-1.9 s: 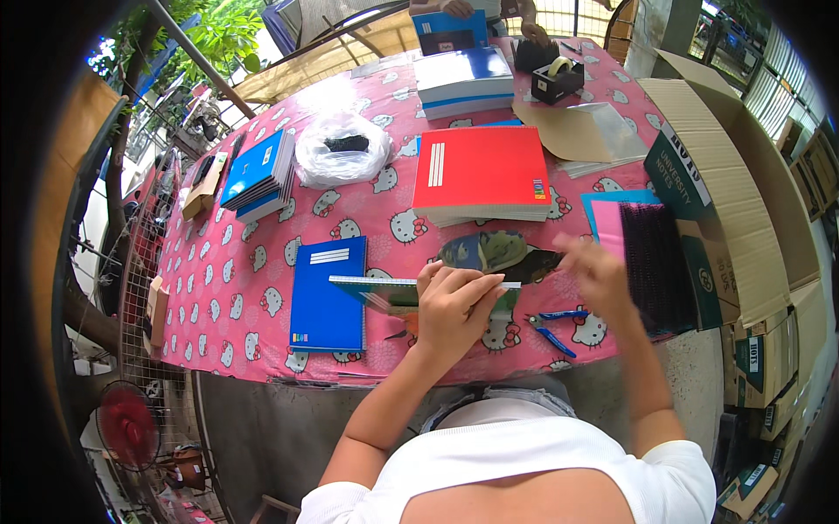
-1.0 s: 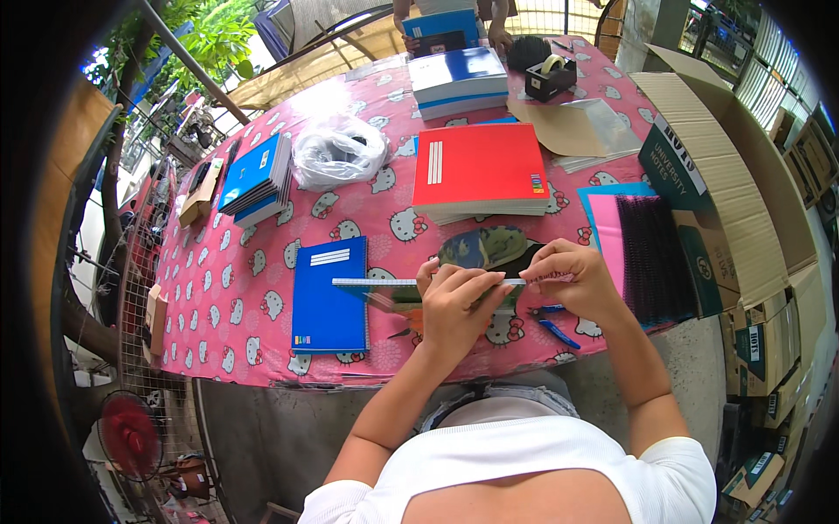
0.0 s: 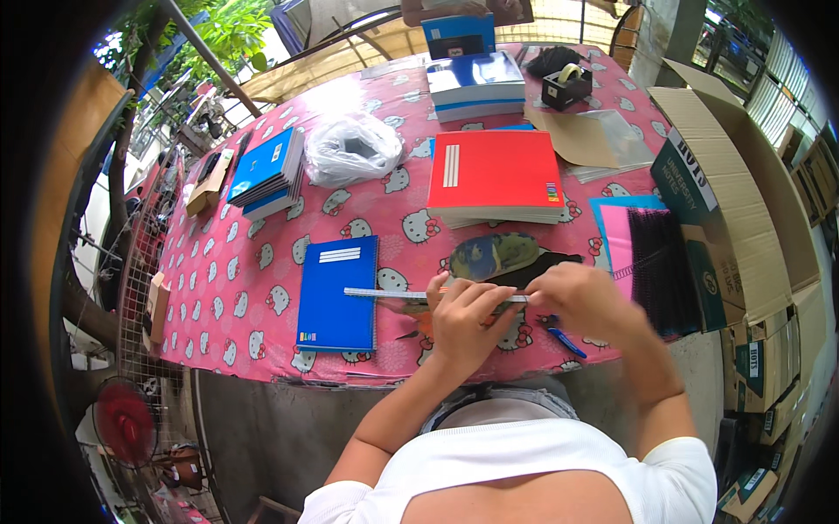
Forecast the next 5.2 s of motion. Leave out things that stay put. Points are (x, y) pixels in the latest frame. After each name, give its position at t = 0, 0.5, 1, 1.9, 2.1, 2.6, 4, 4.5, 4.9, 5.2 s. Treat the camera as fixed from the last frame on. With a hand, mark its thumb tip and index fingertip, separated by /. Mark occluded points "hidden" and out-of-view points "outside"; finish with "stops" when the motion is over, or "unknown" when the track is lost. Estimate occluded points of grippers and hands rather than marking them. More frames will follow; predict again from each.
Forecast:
green notebook: (419, 299) (424, 301) (426, 300) (450, 300) (446, 300) (435, 306) (517, 272) (512, 272) (311, 258) (317, 292)
camouflage slipper with blue strap: (496, 255) (601, 225) (543, 259) (459, 249) (440, 248) (433, 231) (474, 246) stops
blue-handled pliers: (561, 335) (561, 335) (561, 335) (561, 335) (561, 335) (561, 335) (506, 326) (494, 335) (565, 326) (565, 326)
black spiral coil: (583, 284) (569, 303) (561, 301) (539, 285) (514, 283) (481, 285) (517, 253) (511, 255) (275, 261) (291, 294)
left hand: (513, 307)/(509, 291) (505, 307)/(492, 293) (498, 300)/(479, 276) (438, 297)/(412, 284) (421, 292)/(391, 278) (393, 289)/(367, 272) (474, 274)/(465, 270) (452, 278)/(438, 276) (277, 309)/(279, 317) (295, 323)/(282, 323)
right hand: (537, 290)/(534, 276) (535, 255)/(539, 235) (546, 258)/(531, 231) (487, 270)/(463, 247) (471, 266)/(445, 245) (445, 259)/(420, 236) (498, 341)/(512, 292) (513, 335)/(498, 324) (540, 283)/(544, 266) (445, 210)/(434, 198)

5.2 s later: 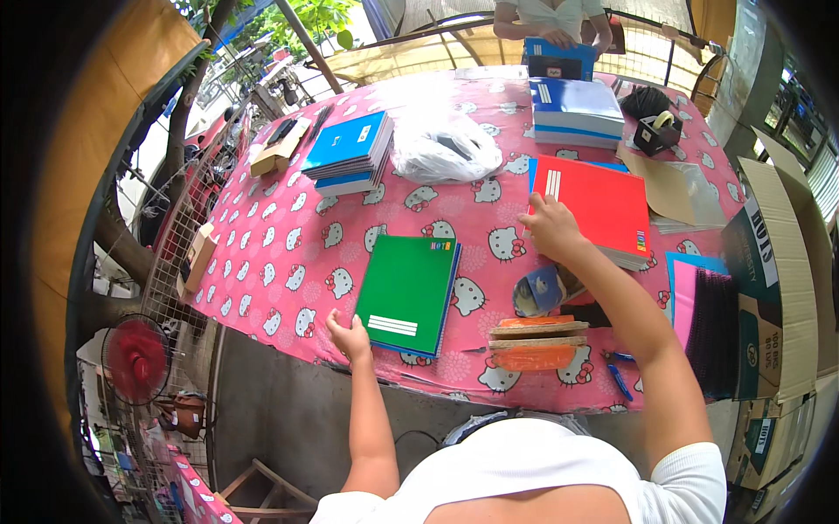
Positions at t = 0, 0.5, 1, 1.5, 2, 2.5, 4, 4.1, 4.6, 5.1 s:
red notebook: (593, 206) (594, 202) (587, 221) (574, 284) (551, 296) (528, 315) (524, 313) (522, 309) (507, 313) (517, 327)
black spiral coil: hidden hidden hidden hidden hidden hidden (643, 319) (648, 323) (642, 328) (649, 365)
left hand: (350, 313)/(336, 310) (532, 345)/(555, 316) (519, 246)/(524, 241) (494, 278)/(485, 243) (479, 283)/(465, 256) (569, 314)/(560, 259) (601, 323)/(599, 309) (598, 322)/(596, 308) (589, 326)/(592, 312) (589, 349)/(592, 333)
right hand: (533, 234)/(525, 220) (537, 222)/(526, 217) (550, 266)/(531, 235) (611, 323)/(618, 307) (595, 324)/(595, 311) (577, 344)/(587, 326) (620, 327)/(623, 318) (620, 321)/(624, 313) (612, 323)/(618, 317) (602, 296)/(603, 283)

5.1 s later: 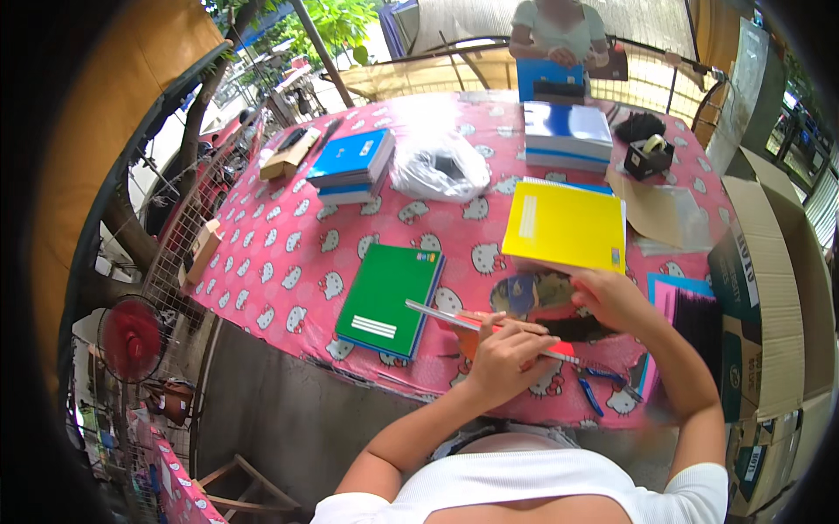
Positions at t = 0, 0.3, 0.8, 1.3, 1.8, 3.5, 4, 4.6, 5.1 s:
red notebook: (478, 330) (483, 324) (498, 319) (501, 327) (499, 329) (490, 311) (557, 308) (336, 294) (377, 305)
camouflage slipper with blue strap: (532, 293) (527, 290) (577, 306) (579, 276) (529, 290) stops
blue-handled pliers: (595, 385) (595, 385) (595, 385) (595, 385) (595, 385) (588, 391) (540, 348) (587, 390) (587, 390)
black spiral coil: (611, 376) (604, 357) (603, 341) (574, 327) (567, 333) (502, 292) (565, 294) (333, 307) (420, 317)
left hand: (551, 357)/(554, 341) (545, 348)/(541, 325) (544, 339)/(536, 316) (501, 321)/(486, 306) (489, 319)/(468, 299) (436, 279)/(434, 272) (521, 308)/(524, 299) (242, 244)/(248, 235) (434, 296)/(423, 270)
right hand: (571, 310)/(573, 297) (546, 308)/(553, 289) (587, 320)/(583, 293) (570, 312)/(562, 279) (543, 305)/(532, 272) (581, 401)/(599, 377) (533, 359)/(551, 332) (583, 347)/(594, 333) (509, 253)/(503, 248)

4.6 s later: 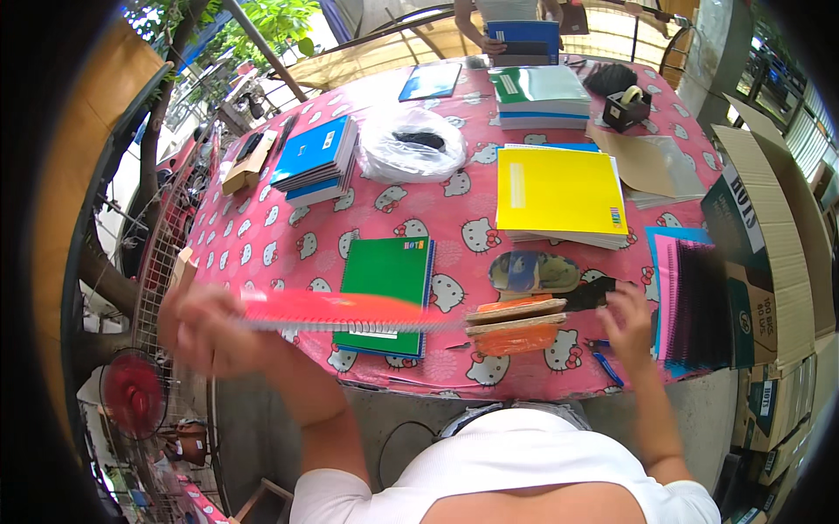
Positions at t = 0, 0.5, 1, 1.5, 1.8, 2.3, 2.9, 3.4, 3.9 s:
red notebook: (334, 310) (377, 305) stops
yellow notebook: (558, 191) (558, 191) (561, 186) (536, 248) (544, 271) (511, 298) (508, 305) stops
black spiral coil: (334, 326) (423, 308) (419, 307) (419, 307) hidden hidden hidden hidden hidden
left hand: (216, 282)/(221, 268) (433, 282)/(417, 257) (525, 331)/(534, 291) (497, 233)/(494, 219) (466, 281)/(459, 250) (472, 314)/(439, 289) (579, 304)/(579, 284) (586, 308)/(579, 294) (579, 313)/(575, 299)
right hand: (599, 314)/(608, 299) (505, 226)/(498, 220) (507, 223)/(496, 210) (549, 308)/(544, 273) (598, 300)/(602, 280) (558, 331)/(572, 301) (647, 275)/(643, 261) (614, 309)/(611, 295) (606, 313)/(609, 295)

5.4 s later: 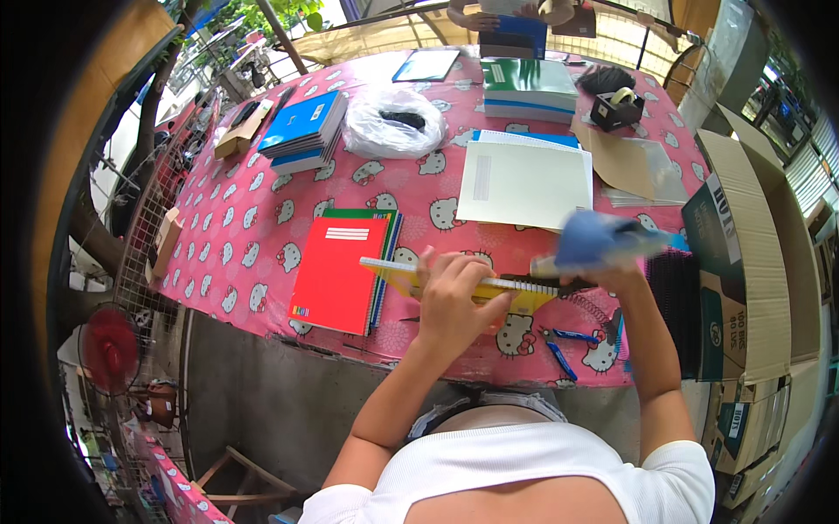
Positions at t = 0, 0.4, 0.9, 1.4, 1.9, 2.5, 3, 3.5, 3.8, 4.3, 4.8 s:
yellow notebook: (459, 284) (462, 285) (468, 289) (462, 278) (466, 277) (486, 273) (543, 285) (319, 238) (340, 268) (336, 260) (336, 260)
camouflage slipper with blue strap: (600, 245) (546, 230) (497, 242) (436, 230) (468, 242) (485, 251) stops
blue-handled pliers: (564, 347) (564, 347) (564, 347) (564, 347) (564, 347) (540, 360) (515, 345) (557, 346) stops
black spiral coil: (577, 299) (536, 280) (534, 290) (498, 267) (473, 263) (502, 253) (553, 271) (277, 233) (301, 262) (304, 254) (304, 254)
left hand: (510, 294)/(492, 277) (468, 282)/(443, 269) (450, 279)/(428, 265) (410, 267)/(388, 252) (386, 264)/(378, 243) (431, 254)/(421, 239) (498, 287)/(493, 285) (263, 276)/(264, 284) (289, 296)/(281, 298) (455, 304)/(450, 265) (460, 307)/(482, 275)
right hand: (565, 266)/(560, 237) (531, 268)/(527, 235) (507, 256)/(491, 226) (469, 251)/(445, 219) (503, 258)/(495, 228) (528, 368)/(543, 335) (515, 343)/(512, 317) (549, 288)/(558, 272) (467, 204)/(460, 191) (477, 195)/(470, 191) (473, 203)/(472, 196)

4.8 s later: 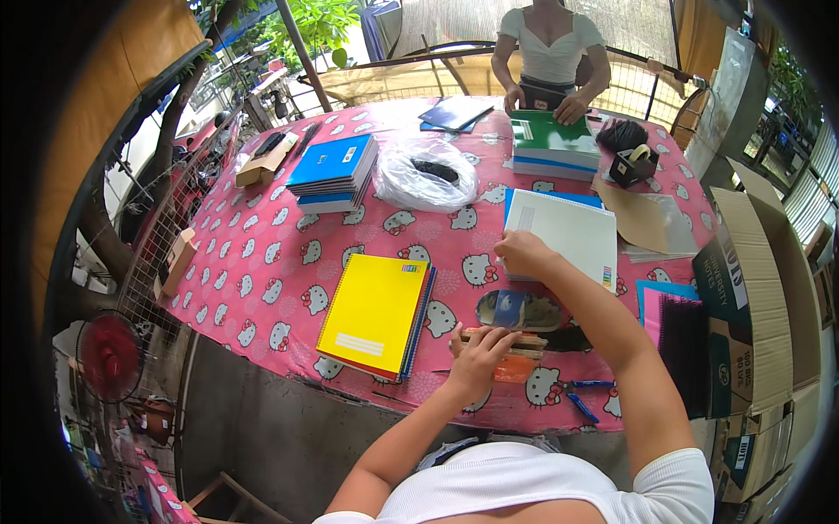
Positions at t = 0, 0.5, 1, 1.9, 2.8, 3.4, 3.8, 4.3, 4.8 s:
white notebook: (566, 238) (567, 237) (565, 239) (523, 315) (494, 325) (482, 334) (477, 337) stops
left hand: (492, 361)/(516, 332) (495, 358)/(519, 331) (502, 358)/(516, 331) (459, 312)/(451, 290) (559, 333)/(566, 293) (558, 344)/(559, 335) (564, 350)/(560, 339) (563, 352)/(561, 341) (556, 355)/(551, 342)
right hand: (505, 262)/(504, 254) (508, 255)/(508, 251) (509, 246)/(515, 243) (570, 349)/(572, 334) (669, 307)/(671, 307) (582, 372)/(577, 338) (590, 351)/(588, 336) (593, 357)/(587, 345) (584, 357)/(587, 344)

